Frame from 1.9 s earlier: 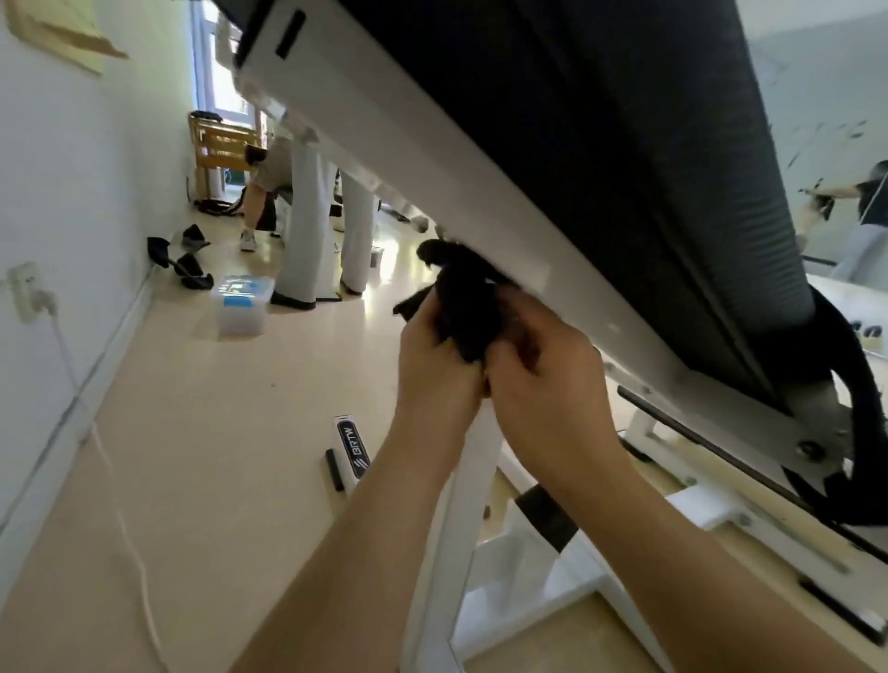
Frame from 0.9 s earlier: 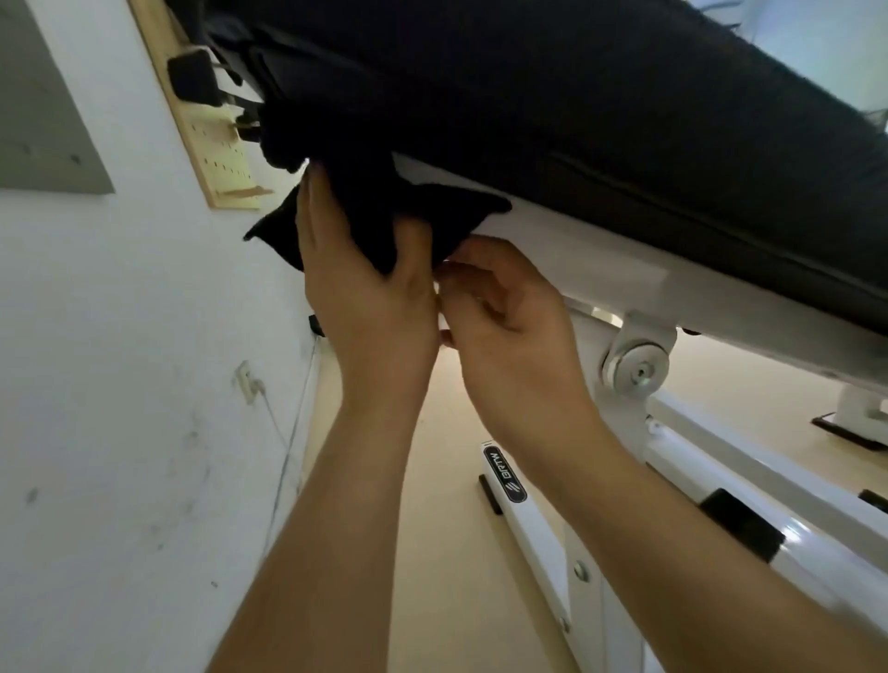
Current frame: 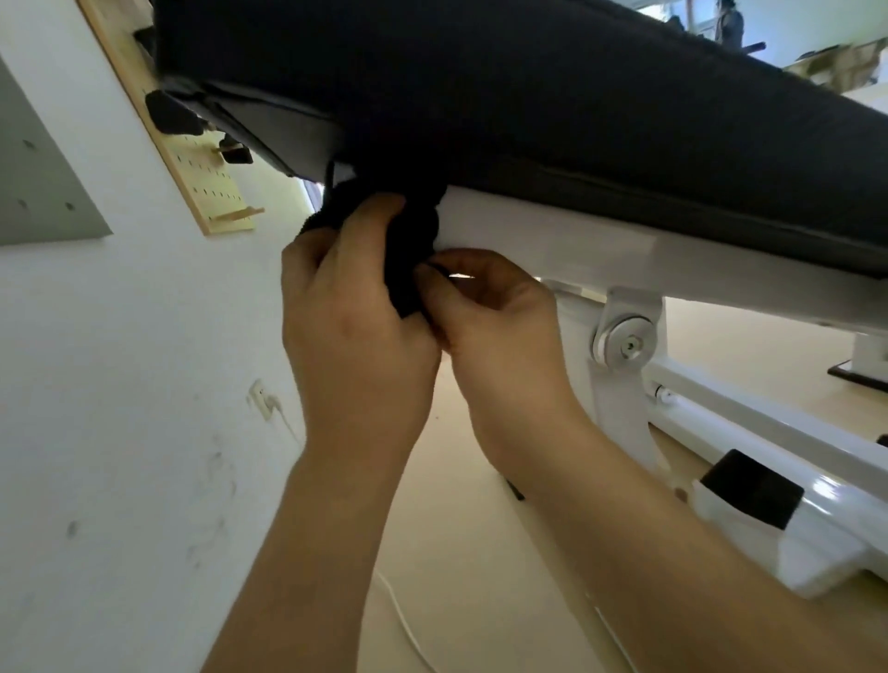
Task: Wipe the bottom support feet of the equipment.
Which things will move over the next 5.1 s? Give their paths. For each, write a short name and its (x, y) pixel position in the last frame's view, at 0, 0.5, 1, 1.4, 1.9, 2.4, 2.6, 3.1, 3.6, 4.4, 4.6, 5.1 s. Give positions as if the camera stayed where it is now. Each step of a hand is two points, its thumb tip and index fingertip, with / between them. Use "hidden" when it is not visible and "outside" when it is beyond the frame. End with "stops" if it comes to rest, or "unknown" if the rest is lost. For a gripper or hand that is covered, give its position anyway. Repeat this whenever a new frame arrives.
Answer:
black cleaning cloth: (395, 222) (716, 257) (856, 294) outside (882, 335) (774, 469) (754, 452) (693, 510) (708, 580) (687, 654) outside outside
left hand: (405, 268)/(384, 199) (717, 306)/(734, 264) (841, 346)/(884, 310) outside (843, 347)/(860, 314) (749, 514)/(746, 444) (736, 534)/(731, 472) (671, 598)/(678, 560) (685, 624)/(684, 578) (631, 663)/(651, 641) outside/(704, 666) (655, 654)/(640, 657)
right hand: (415, 278)/(413, 265) (720, 336)/(698, 304) (874, 367)/(861, 335) outside (870, 356)/(871, 332) (795, 500)/(791, 500) (753, 496)/(731, 465) (700, 534)/(692, 507) (688, 605)/(677, 611) outside/(685, 636) outside (675, 659)/(703, 644)

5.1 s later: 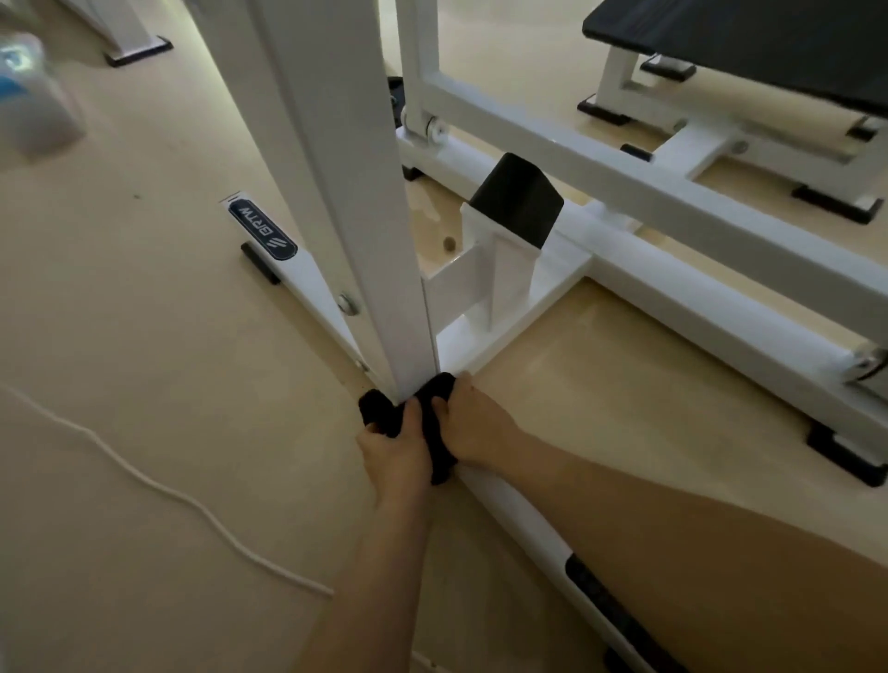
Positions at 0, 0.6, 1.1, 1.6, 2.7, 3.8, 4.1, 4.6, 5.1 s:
black cleaning cloth: (420, 416) (435, 427) (474, 454) (420, 386) (407, 373) (449, 248) (460, 264) (468, 224) (508, 284)
left hand: (418, 401)/(405, 406) (469, 454)/(422, 417) (480, 473)/(461, 419) (410, 392)/(421, 380) (420, 385)/(398, 363) (458, 307)/(436, 286) (457, 300)/(452, 289) (466, 270)/(472, 226) (512, 314)/(498, 280)
right hand: (437, 397)/(461, 375) (466, 442)/(464, 439) (485, 444)/(509, 415) (453, 359)/(436, 337) (434, 366)/(435, 381) (466, 305)/(451, 273) (461, 313)/(451, 304) (465, 298)/(465, 269) (514, 300)/(511, 260)

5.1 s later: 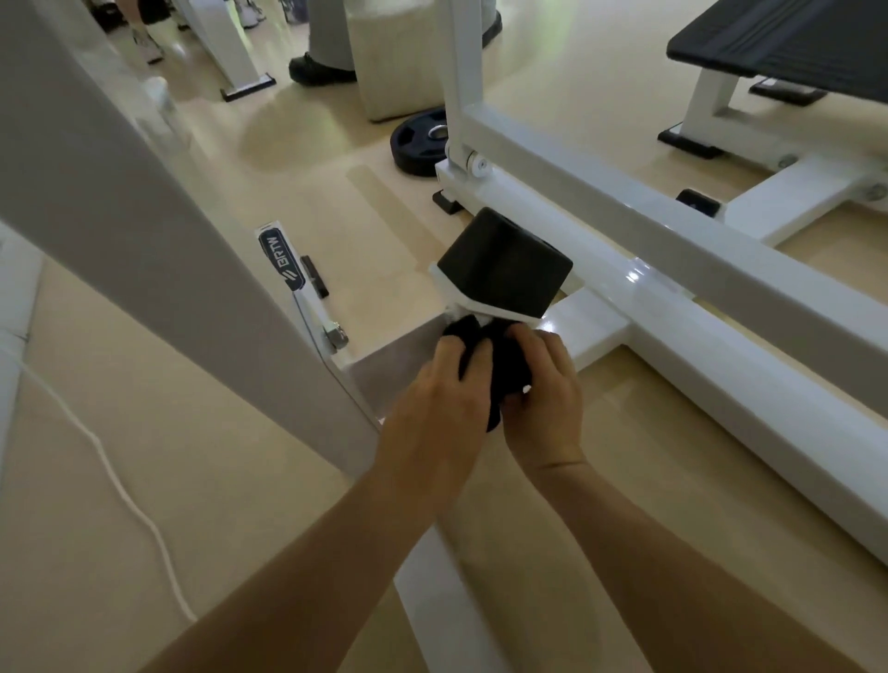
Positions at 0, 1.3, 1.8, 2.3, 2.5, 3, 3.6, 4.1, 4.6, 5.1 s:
black cleaning cloth: (494, 358) (422, 412) (446, 423) (481, 406) (519, 400) (542, 386) (638, 346) (652, 336) outside outside
left hand: (488, 398)/(479, 353) (431, 476)/(435, 457) (461, 464)/(448, 448) (480, 465)/(476, 395) (501, 432)/(496, 390) (517, 442)/(525, 392) (593, 387)/(616, 331) (625, 412)/(616, 363) (843, 623)/(874, 565) (881, 619)/(865, 533)
right hand: (505, 376)/(504, 328) (415, 459)/(397, 434) (468, 492)/(457, 480) (488, 393)/(497, 401) (569, 359)/(577, 341) (564, 360)/(578, 338) (651, 365)/(671, 320) (622, 340)/(633, 286) (818, 582)/(859, 472) (865, 576)/(868, 492)

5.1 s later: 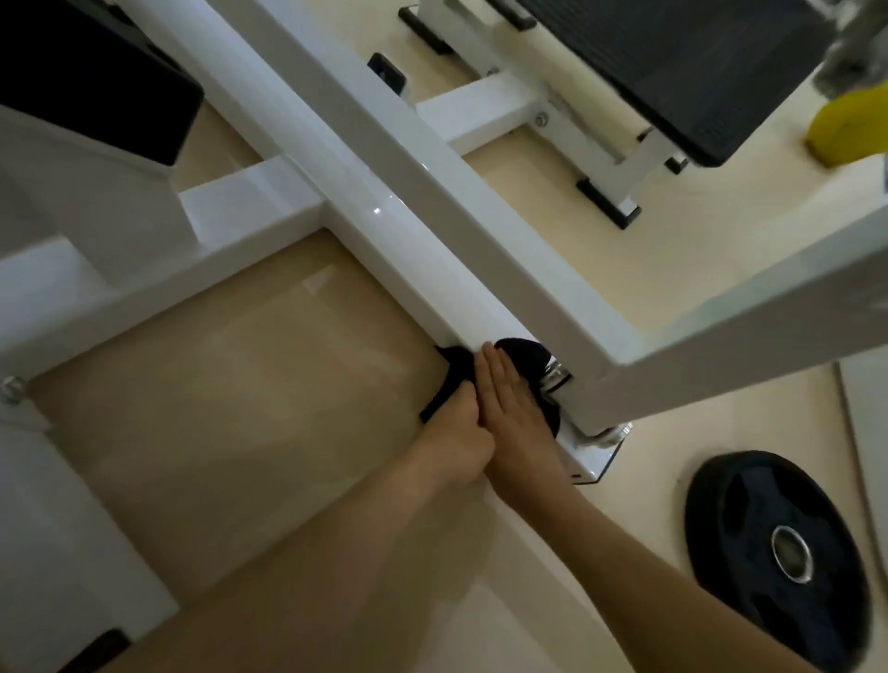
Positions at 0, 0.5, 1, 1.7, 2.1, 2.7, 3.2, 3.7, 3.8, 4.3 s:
black cleaning cloth: (497, 375) (490, 390) (565, 448) (557, 461) (522, 366) (483, 341) (447, 365) (105, 460) (15, 431) outside
left hand: (476, 434)/(482, 378) (465, 461)/(480, 394) (569, 493)/(579, 451) (560, 474)/(575, 432) (528, 382)/(548, 347) (494, 391)/(518, 340) (431, 380)/(462, 351) outside/(69, 392) outside outside
right hand: (474, 407)/(481, 346) (470, 421)/(464, 394) (608, 472)/(615, 451) (573, 480)/(564, 463) (509, 426)/(495, 395) (499, 402)/(512, 333) (423, 393)/(436, 351) (128, 361)/(71, 411) (118, 323)/(67, 355) outside

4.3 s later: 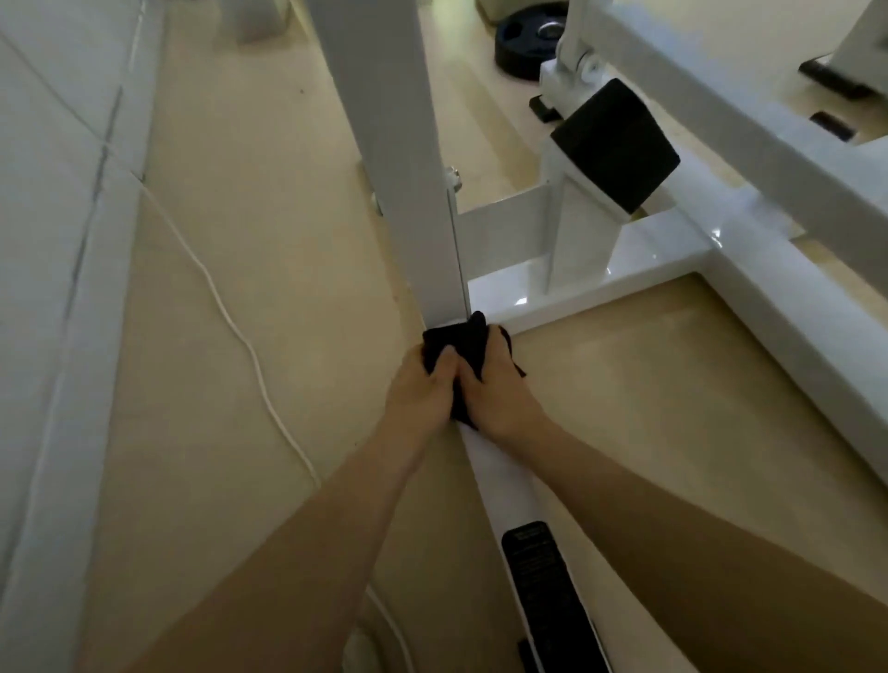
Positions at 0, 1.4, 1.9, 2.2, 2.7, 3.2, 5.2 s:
black cleaning cloth: (465, 354) hidden (519, 501) (468, 448) (492, 422) (543, 541) (568, 281)

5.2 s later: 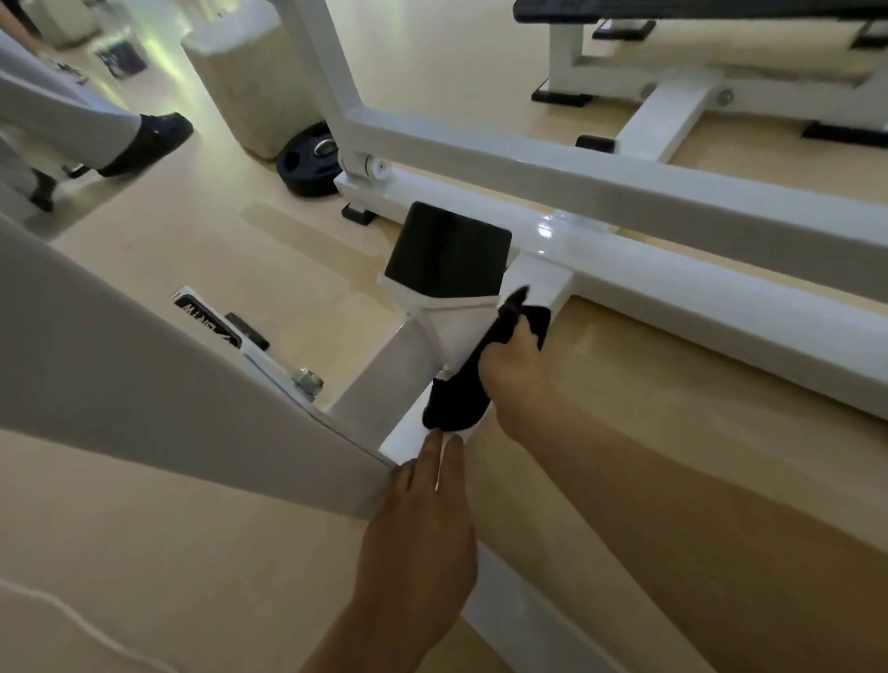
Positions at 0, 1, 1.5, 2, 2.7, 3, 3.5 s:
black cleaning cloth: (479, 368) (557, 281) (621, 126) (579, 151) (872, 258) (774, 236) outside
left hand: (460, 505)/(459, 418) (546, 324)/(554, 264) (591, 172)/(594, 114) (601, 219)/(592, 161) (838, 251)/outside (762, 243)/(769, 155) outside
right hand: (493, 343)/(496, 314) (538, 260)/(527, 263) (657, 76)/(626, 71) (600, 215)/(589, 128) (845, 282)/outside (791, 250)/(790, 164) outside

